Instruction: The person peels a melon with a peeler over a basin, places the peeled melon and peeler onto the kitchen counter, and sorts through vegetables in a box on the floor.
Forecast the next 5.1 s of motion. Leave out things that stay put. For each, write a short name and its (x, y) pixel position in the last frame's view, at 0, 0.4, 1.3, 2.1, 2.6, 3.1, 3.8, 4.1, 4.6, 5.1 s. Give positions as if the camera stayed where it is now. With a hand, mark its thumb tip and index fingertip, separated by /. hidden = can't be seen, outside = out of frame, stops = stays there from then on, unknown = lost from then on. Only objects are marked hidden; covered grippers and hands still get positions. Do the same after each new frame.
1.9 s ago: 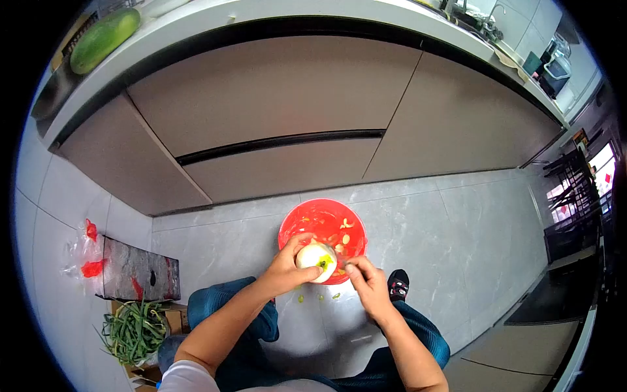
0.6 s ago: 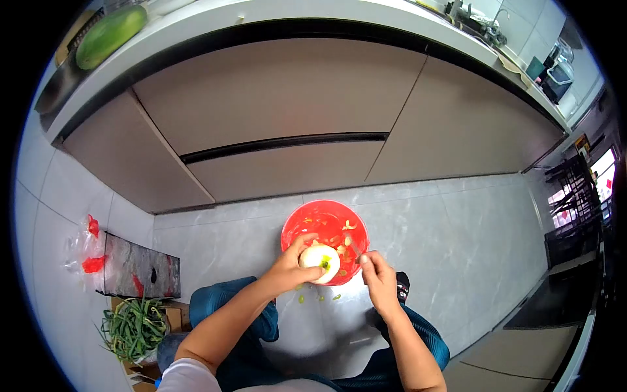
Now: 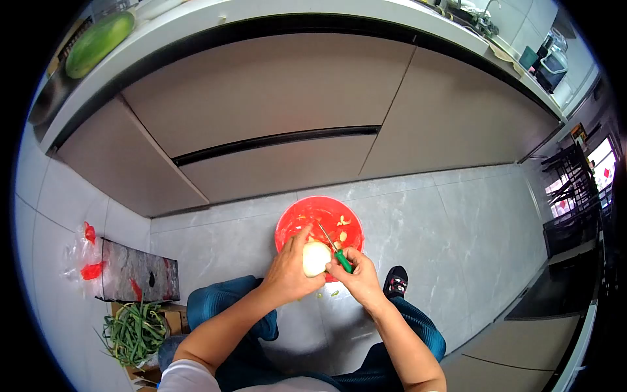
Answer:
peeled pale melon: (315, 260) (308, 249) (321, 244) (314, 246) (311, 252) (309, 253) (309, 254) (308, 255) (308, 251) (304, 247)
green-handled peeler: (337, 252) (351, 241) (362, 247) (340, 264) (333, 270) (330, 272) (336, 266) (331, 267) (329, 257) (340, 249)
left hand: (320, 273)/(306, 226) (303, 241)/(304, 231) (298, 234)/(319, 230) (293, 233)/(317, 228) (298, 240)/(320, 234) (297, 240)/(320, 237) (295, 242)/(321, 237) (296, 246)/(317, 236) (296, 244)/(308, 229) (293, 241)/(303, 225)
right hand: (325, 265)/(333, 262) (343, 249)/(355, 255) (337, 260)/(343, 252) (337, 273)/(342, 265) (329, 278)/(339, 269) (327, 281)/(334, 271) (333, 274)/(340, 269) (328, 274)/(334, 272) (330, 262)/(331, 268) (340, 255)/(337, 263)

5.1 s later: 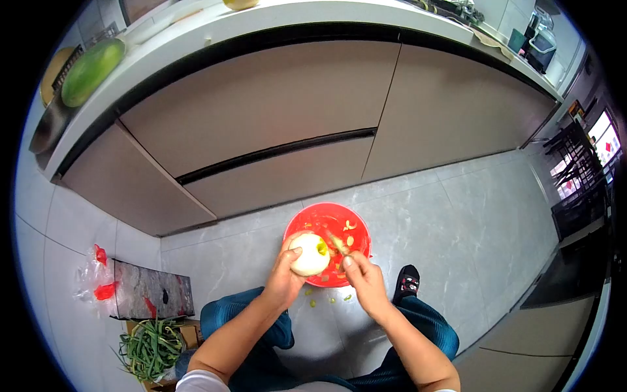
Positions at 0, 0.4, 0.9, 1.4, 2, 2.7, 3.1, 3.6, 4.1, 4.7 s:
peeled pale melon: (309, 254) (317, 259) (312, 257) (315, 260) (315, 269) (317, 262) (314, 263) (307, 259) (301, 255) (304, 261)
green-handled peeler: (345, 253) (340, 267) (348, 259) (339, 266) (354, 256) (355, 251) (358, 244) (355, 245) (353, 260) (357, 269)
left hand: (297, 249)/(307, 232) (308, 256)/(316, 237) (305, 256)/(311, 235) (301, 253)/(322, 243) (300, 256)/(330, 257) (303, 250)/(329, 249) (301, 252)/(326, 249) (291, 245)/(321, 245) (286, 242)/(310, 241) (298, 250)/(313, 242)
right hand: (345, 259)/(343, 267) (337, 274)/(348, 272) (342, 265)/(350, 267) (337, 272)/(341, 272) (351, 262)/(357, 262) (341, 265)/(344, 259) (346, 254)/(347, 250) (352, 251)/(360, 248) (355, 266)/(357, 255) (359, 275)/(363, 263)

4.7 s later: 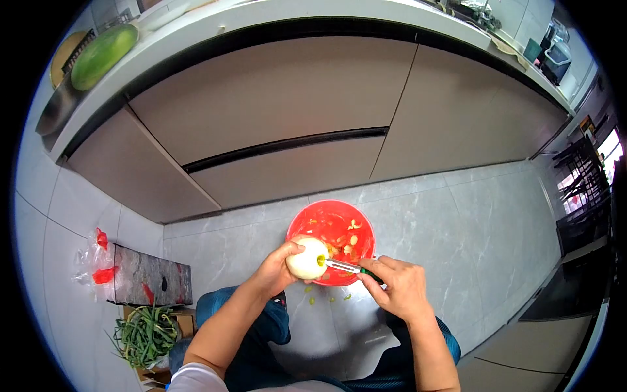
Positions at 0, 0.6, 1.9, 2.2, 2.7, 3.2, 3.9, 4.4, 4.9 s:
peeled pale melon: (307, 258) (306, 253) (315, 253) (317, 254) (318, 250) (320, 249) (323, 259) (325, 257) (321, 252)
left hand: (301, 247)/(317, 239) (305, 251)/(304, 233) (306, 257)/(320, 231) (309, 255)/(323, 232) (322, 266)/(315, 226) (332, 271)/(311, 223) (324, 281)/(326, 235) (335, 279)/(326, 236) (328, 268)/(328, 241)
right hand: (361, 276)/(366, 265) (349, 276)/(353, 269) (368, 276)/(373, 261) (372, 277)/(378, 264) (365, 276)/(370, 267) (367, 272)/(371, 265) (373, 278)/(380, 264) (369, 278)/(373, 270) (359, 276)/(359, 274)

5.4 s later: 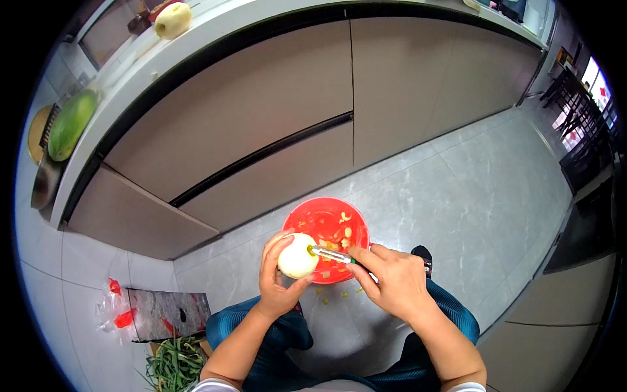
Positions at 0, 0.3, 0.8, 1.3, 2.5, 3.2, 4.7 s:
peeled pale melon: (298, 255) (297, 256) (297, 257) (295, 259) (297, 261) (292, 253) (305, 267)
green-handled peeler: (351, 260) (352, 262) (350, 268) (351, 271) (348, 268) (331, 266) (342, 240)
left hand: (314, 276)/(291, 238) (314, 279)/(292, 239) (313, 280)/(292, 239) (312, 281)/(291, 241) (301, 280)/(298, 237) (303, 268)/(291, 238) (318, 287)/(304, 243)
right hand: (352, 268)/(356, 253) (355, 270)/(359, 254) (351, 277)/(356, 264) (349, 273)/(349, 269) (348, 275)/(351, 264) (332, 265)/(325, 275) (337, 251)/(342, 244)

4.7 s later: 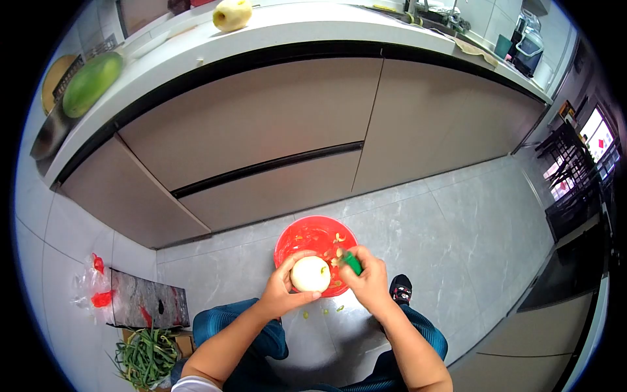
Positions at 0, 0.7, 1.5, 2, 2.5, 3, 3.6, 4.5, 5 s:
peeled pale melon: (311, 275) (304, 271) (308, 278) (299, 265) (305, 259) (314, 264) (289, 254) (293, 259) (294, 261)
green-handled peeler: (346, 256) (337, 255) (327, 269) (342, 253) (323, 266) (344, 252) (336, 270) (338, 272) (335, 277)
left hand: (321, 295)/(312, 254) (310, 289)/(306, 248) (319, 298)/(316, 259) (302, 274)/(300, 245) (289, 249)/(305, 240) (305, 262)/(316, 249) (279, 247)/(290, 243) (287, 251)/(296, 248) (293, 254)/(301, 250)
right hand: (341, 265)/(346, 260) (329, 265)/(333, 256) (328, 282)/(333, 270) (336, 268)/(340, 257) (317, 280)/(332, 262) (327, 267)/(337, 260) (336, 278)/(340, 266) (342, 281)/(346, 266) (337, 283)/(339, 273)

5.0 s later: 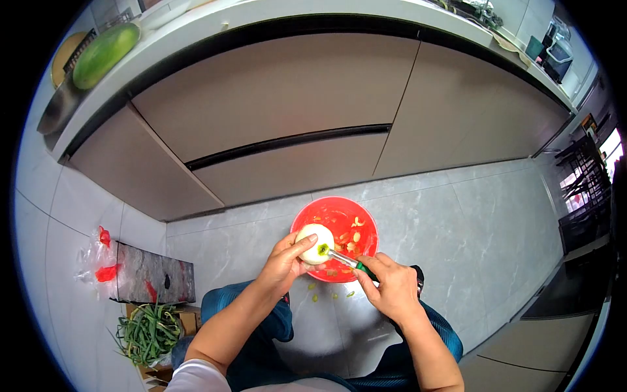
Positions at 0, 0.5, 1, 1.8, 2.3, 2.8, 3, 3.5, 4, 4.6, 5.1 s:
green-handled peeler: (357, 265) (341, 264) (344, 261) (366, 262) (355, 265) (362, 261) (367, 257) (371, 261) (374, 264) (362, 265) (358, 268)
left hand: (314, 236)/(322, 233) (311, 233)/(308, 228) (307, 234)/(303, 226) (321, 246)/(324, 224) (329, 251)/(320, 221) (337, 259)/(317, 215) (315, 244)/(311, 213) (330, 265)/(329, 224) (333, 266)/(328, 224) (329, 263)/(325, 224) (326, 260)/(341, 238)
right hand: (359, 272)/(361, 261) (343, 277)/(348, 263) (344, 275)/(350, 261) (365, 271)/(369, 258) (354, 275)/(359, 268) (360, 269)/(360, 264) (367, 267)/(371, 254) (373, 271)/(377, 255) (376, 274)/(381, 259) (363, 275)/(368, 265) (356, 274)/(352, 279)

